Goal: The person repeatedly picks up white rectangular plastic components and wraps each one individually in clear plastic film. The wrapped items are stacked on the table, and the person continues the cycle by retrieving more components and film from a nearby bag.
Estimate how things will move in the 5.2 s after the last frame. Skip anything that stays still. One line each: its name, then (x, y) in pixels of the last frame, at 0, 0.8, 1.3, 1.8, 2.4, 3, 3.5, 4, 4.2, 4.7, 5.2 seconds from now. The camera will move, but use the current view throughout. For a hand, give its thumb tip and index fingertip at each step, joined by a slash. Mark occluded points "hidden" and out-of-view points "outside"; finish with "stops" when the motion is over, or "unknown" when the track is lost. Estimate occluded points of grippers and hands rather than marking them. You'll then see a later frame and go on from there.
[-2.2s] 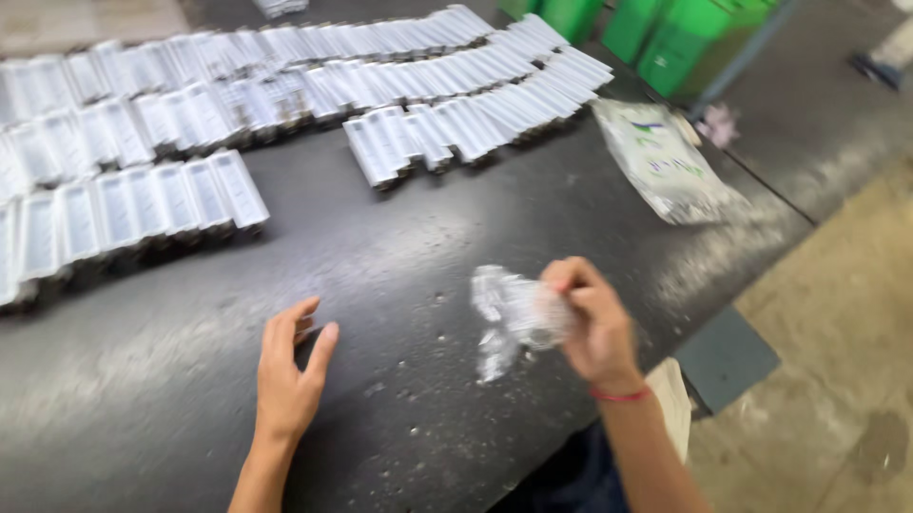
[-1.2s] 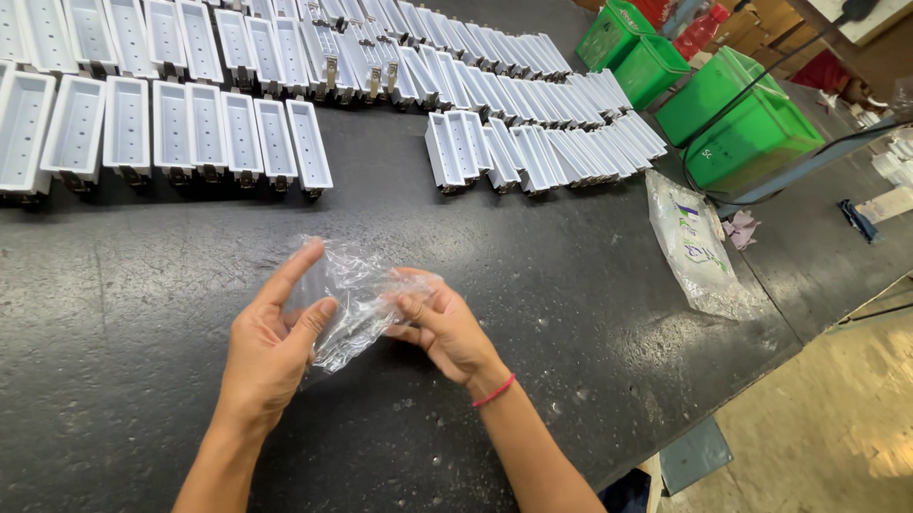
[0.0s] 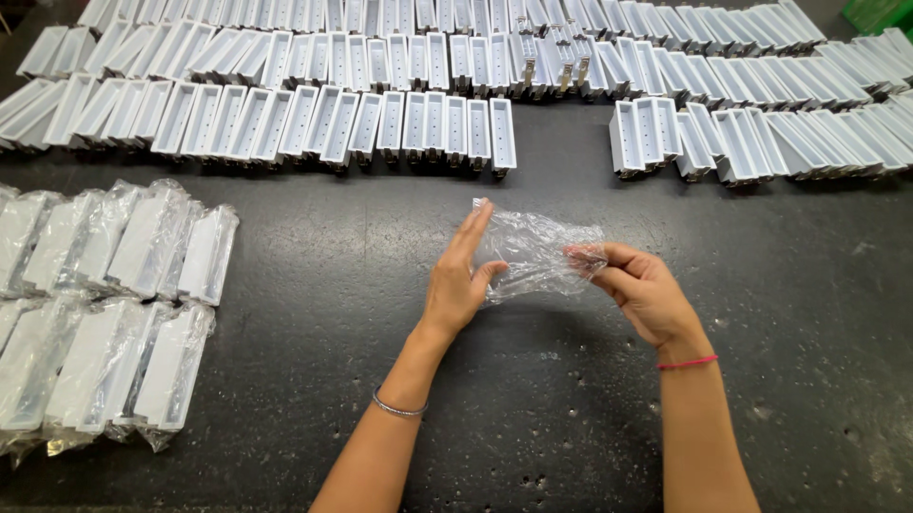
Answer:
clear plastic bag: (535, 254) (504, 247) (486, 259) (428, 252) (405, 248) (428, 263) (475, 270) (474, 272) (476, 274) (512, 368) (509, 341)
white rectangular plastic component: (626, 137) (626, 137) (626, 137) (626, 137) (598, 205) (508, 284) (455, 274) (442, 286) (448, 286) (490, 379) (495, 356)
left hand: (506, 266)/(487, 206) (441, 225)/(437, 211) (438, 211)/(418, 195) (491, 267)/(492, 230) (482, 243)/(479, 230) (513, 259)/(513, 249) (542, 273)/(544, 255) (544, 276)/(541, 246) (551, 284)/(548, 248) (511, 331)/(494, 269) (495, 282)/(485, 284)
right hand: (592, 266)/(577, 246) (549, 279)/(557, 226) (523, 309)/(535, 233) (586, 234)/(586, 214) (608, 219)/(619, 228) (556, 271)/(559, 283) (535, 304)/(527, 288) (558, 328)/(535, 293) (527, 299)/(520, 289) (547, 344)/(531, 340) (549, 288)/(542, 284)

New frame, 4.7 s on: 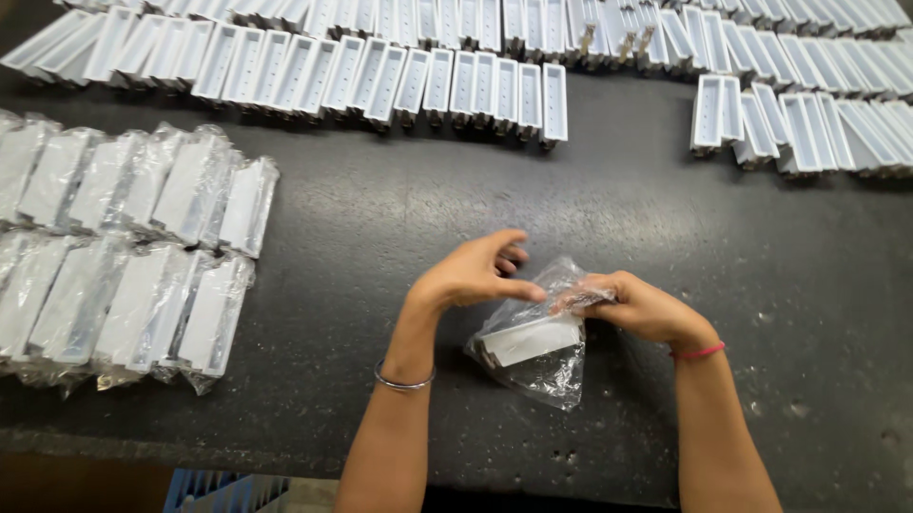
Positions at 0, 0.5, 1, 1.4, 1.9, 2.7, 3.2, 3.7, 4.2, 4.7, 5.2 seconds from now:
clear plastic bag: (536, 336) (535, 310) (547, 318) (529, 259) (522, 277) (554, 214) (527, 262) (542, 272) (546, 267) (544, 261) (558, 252)
white rectangular plastic component: (531, 341) (530, 320) (538, 323) (533, 277) (563, 298) (581, 252) (552, 284) (553, 285) (558, 283) (552, 275) (567, 264)
left hand: (541, 299)/(525, 236) (526, 249)/(514, 250) (563, 288)/(550, 282) (535, 224)/(520, 208) (439, 169)/(441, 167) (474, 219)/(473, 193) (520, 231)/(512, 226) (540, 257)/(539, 231) (553, 258)/(543, 230) (553, 258)/(535, 210) (548, 262)/(538, 223)
right hand: (576, 316)/(558, 310) (581, 260)/(573, 256) (597, 239)/(586, 240) (556, 261)/(543, 247) (577, 267)/(556, 262) (607, 230)/(585, 223) (563, 260)/(546, 244) (565, 261)/(549, 243) (564, 265)/(551, 244) (564, 272)/(554, 246) (618, 235)/(615, 224)

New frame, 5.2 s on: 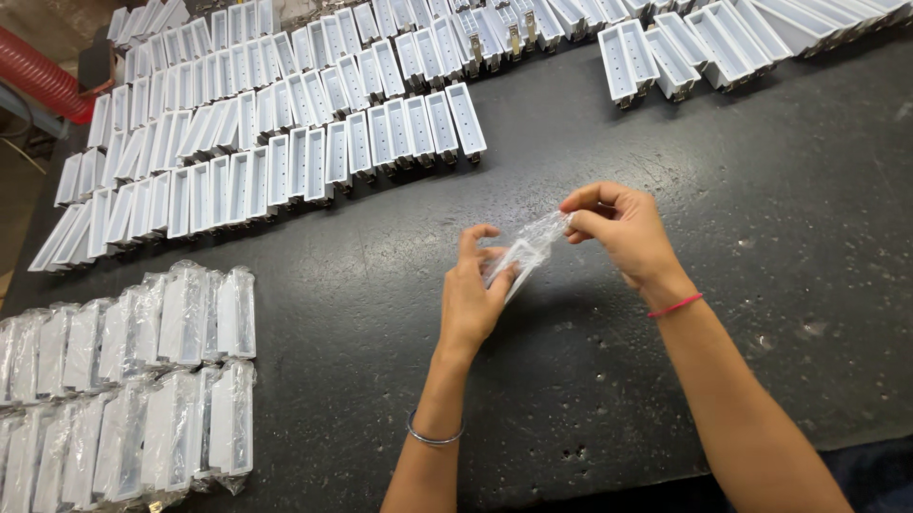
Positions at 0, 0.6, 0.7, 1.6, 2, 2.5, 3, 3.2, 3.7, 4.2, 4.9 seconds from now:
left hand: (516, 267)/(493, 234) (505, 261)/(501, 233) (506, 264)/(502, 233) (507, 269)/(518, 232) (508, 268)/(518, 232) (517, 273)/(530, 241) (512, 277)/(520, 238) (510, 273)/(520, 253) (529, 263)/(510, 260) (521, 265)/(504, 258) (520, 263)/(503, 244)
right hand: (572, 216)/(565, 207) (537, 242)/(523, 225) (535, 245)/(520, 224) (536, 232)/(525, 227) (533, 234)/(527, 237) (545, 226)/(537, 237) (532, 243)/(528, 239) (530, 241)/(526, 236) (528, 242)/(526, 241) (535, 251)/(529, 247) (536, 250)/(528, 249)

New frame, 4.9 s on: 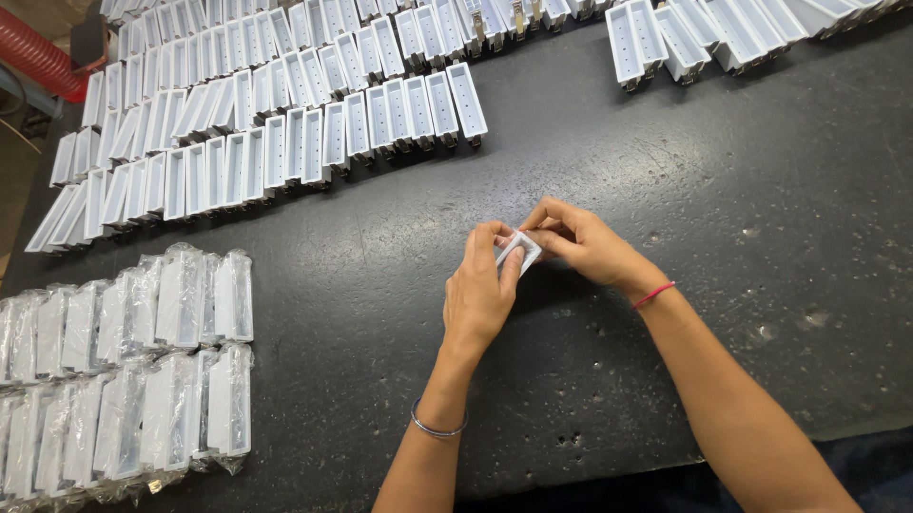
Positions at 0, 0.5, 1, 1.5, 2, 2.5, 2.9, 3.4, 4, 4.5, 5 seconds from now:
clear plastic bag: (519, 252) (514, 250) (525, 224) (252, 316) (228, 366) (241, 381) stops
white rectangular plastic component: (516, 256) (511, 255) (525, 224) (252, 316) (228, 366) (241, 381) stops
white rectangular plastic component: (623, 44) (623, 44) (623, 44) (623, 44) (623, 44) (623, 44) (623, 44) (623, 44) (623, 44) (628, 36) (558, 208)
white rectangular plastic component: (648, 33) (648, 33) (648, 33) (648, 33) (648, 33) (648, 33) (648, 33) (648, 33) (648, 33) (655, 22) (595, 196)
left hand: (518, 250)/(501, 230) (514, 246)/(501, 228) (531, 236)/(518, 211) (280, 314)/(260, 284) (229, 366)/(213, 338) (206, 389)/(125, 417) (205, 384)/(129, 425) (462, 208)/(403, 173) (512, 217)/(483, 186) (524, 216)/(505, 193) (562, 240)/(563, 198)
right hand: (535, 237)/(526, 236) (531, 257)/(517, 232) (545, 215)/(544, 207) (531, 222)/(522, 214) (534, 220)/(523, 214) (534, 227)/(523, 217) (534, 218)/(523, 210) (528, 238)/(519, 229) (559, 178)/(553, 170) (627, 83)/(641, 58) (609, 245)/(611, 225)

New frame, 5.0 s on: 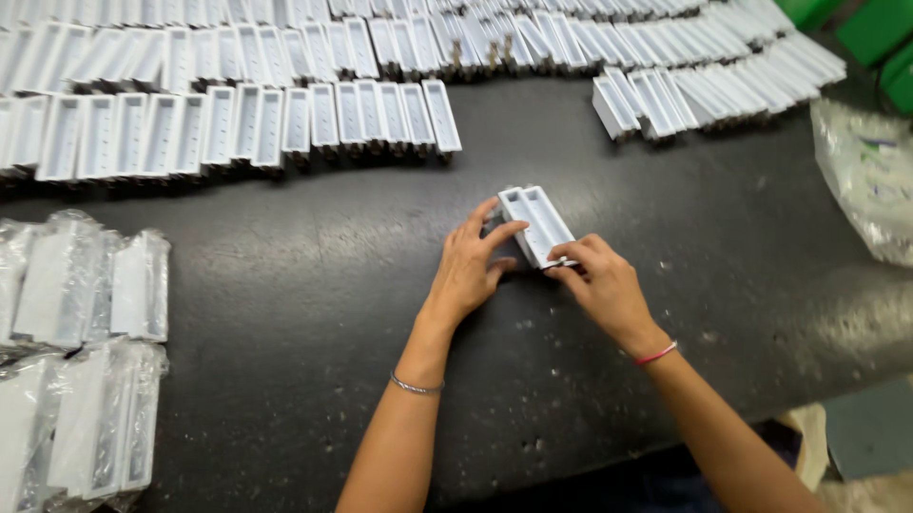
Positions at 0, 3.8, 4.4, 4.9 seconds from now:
white rectangular plastic component: (524, 228) hidden (514, 250) (514, 250)
white rectangular plastic component: (548, 224) (540, 245) stops
right hand: (552, 269)/(553, 252) (725, 425)/(736, 409) (765, 442)/(772, 434) outside

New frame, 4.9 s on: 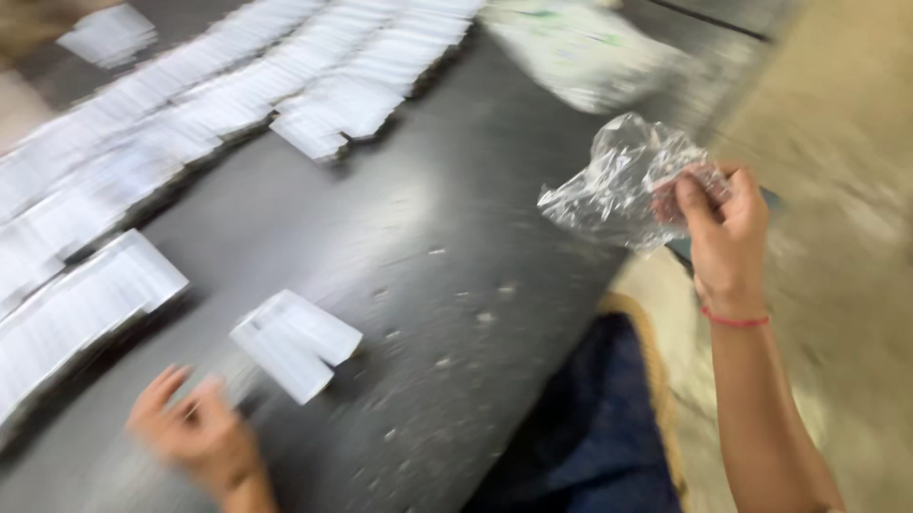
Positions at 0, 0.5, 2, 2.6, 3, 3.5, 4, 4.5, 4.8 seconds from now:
white rectangular plastic component: (280, 359) (280, 359) (280, 359) (280, 359) (280, 359) (280, 359) (280, 359) (285, 363) (270, 393)
clear plastic bag: (628, 185) (257, 342) (263, 355) (262, 357) (237, 357) (185, 408) (167, 444) (140, 453) (168, 433)
left hand: (205, 385)/(187, 377) (203, 360)/(203, 354) (170, 385)/(187, 381) (196, 384)/(216, 377) (155, 396)/(177, 396) (183, 391)/(90, 397) (217, 401)/(191, 365) (195, 389)/(184, 368) (221, 380)/(214, 360)
right hand: (677, 188)/(685, 182) (282, 298)/(286, 287) (309, 357)/(258, 310) (298, 357)/(272, 293) (301, 377)/(257, 311) (272, 433)/(224, 346) (295, 384)/(300, 351) (301, 348)/(314, 339) (282, 371)/(296, 368)

